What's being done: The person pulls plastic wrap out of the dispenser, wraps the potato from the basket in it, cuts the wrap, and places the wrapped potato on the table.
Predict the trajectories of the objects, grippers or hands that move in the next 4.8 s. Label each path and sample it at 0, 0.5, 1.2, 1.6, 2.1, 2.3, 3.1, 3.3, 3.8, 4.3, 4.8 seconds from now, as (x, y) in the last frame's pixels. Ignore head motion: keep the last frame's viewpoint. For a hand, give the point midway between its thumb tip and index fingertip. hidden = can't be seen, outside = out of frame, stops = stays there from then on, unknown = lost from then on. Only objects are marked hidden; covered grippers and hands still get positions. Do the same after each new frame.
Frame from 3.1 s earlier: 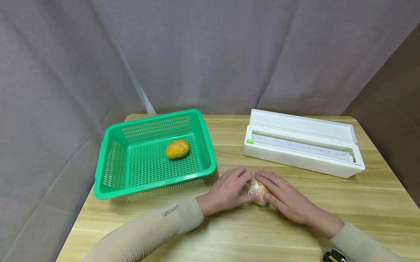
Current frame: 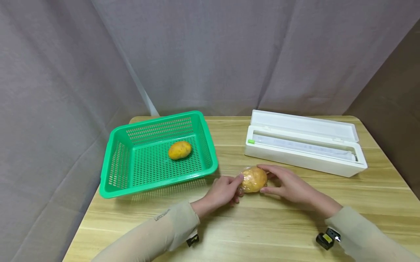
plastic-wrapped potato: (253, 180) (245, 172) (229, 169) (228, 171) stops
left hand: (250, 183) (240, 185) (230, 201) (233, 205) (244, 198) (251, 188) (278, 145) (280, 143) (282, 147) (276, 149) (275, 149)
right hand: (265, 177) (257, 170) (241, 165) (239, 167) (245, 166) (255, 165) (324, 154) (331, 154) (335, 162) (337, 165) (337, 164)

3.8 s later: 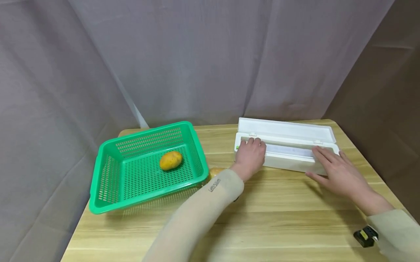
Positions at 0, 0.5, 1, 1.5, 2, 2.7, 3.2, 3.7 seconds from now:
clear plastic wrap sheet: hidden hidden hidden hidden (287, 153) (288, 148) (290, 145) (296, 141)
left hand: (267, 151) (263, 152) (262, 153) (264, 149) (264, 146) (264, 137) (265, 134) (267, 127)
right hand: (315, 161) (317, 164) (317, 163) (316, 161) (319, 158) (321, 152) (323, 147) (330, 138)

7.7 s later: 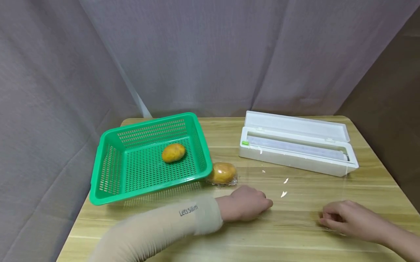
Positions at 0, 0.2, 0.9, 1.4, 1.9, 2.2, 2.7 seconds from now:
left hand: (268, 208) (267, 209) (261, 208) (260, 196) (251, 181) (239, 166) unknown
right hand: (331, 222) (328, 226) (316, 203) (314, 197) (313, 202) (312, 201) unknown

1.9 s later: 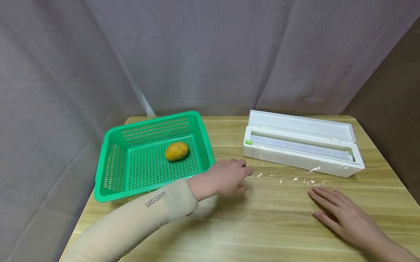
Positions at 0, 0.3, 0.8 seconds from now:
left hand: (254, 181) (243, 166) unknown

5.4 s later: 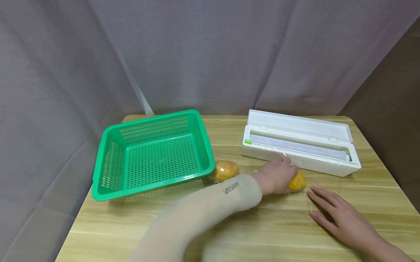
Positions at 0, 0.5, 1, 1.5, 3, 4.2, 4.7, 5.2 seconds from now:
yellow potato: (295, 182) (292, 185) (291, 185) (287, 181) (287, 181) (287, 181) (287, 179) (289, 178)
clear plastic wrap sheet: (292, 189) (292, 189) (292, 189) (292, 189) (291, 188) (291, 178) stops
left hand: (298, 182) (296, 185) (288, 187) (259, 209) (257, 203) (259, 163) (277, 169) (290, 178)
right hand: (314, 202) (314, 204) (318, 202) (324, 199) (325, 222) (330, 181) stops

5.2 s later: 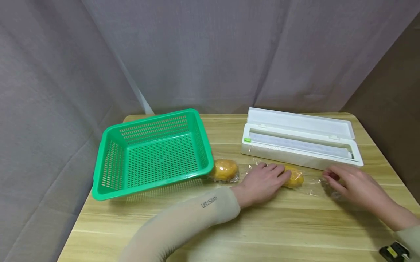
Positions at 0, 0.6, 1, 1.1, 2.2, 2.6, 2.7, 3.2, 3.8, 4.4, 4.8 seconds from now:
yellow potato: (289, 177) (289, 176) (289, 174) (289, 174) (289, 169) (290, 167) (290, 167) (290, 166) (291, 164) (291, 162) (292, 161)
clear plastic wrap sheet: (293, 178) (292, 176) (291, 175) (291, 175) (290, 169) (291, 167) (291, 167) (292, 166) (292, 164) (292, 162) (293, 161)
left hand: (290, 177) (290, 178) (290, 176) (291, 176) (292, 167) (293, 166) (293, 167) (293, 166) (292, 162) (293, 155) (294, 158)
right hand: (330, 177) (327, 168) (303, 177) (304, 177) (300, 171) (300, 168) (301, 168) (301, 167) (303, 166) (299, 162) (302, 162)

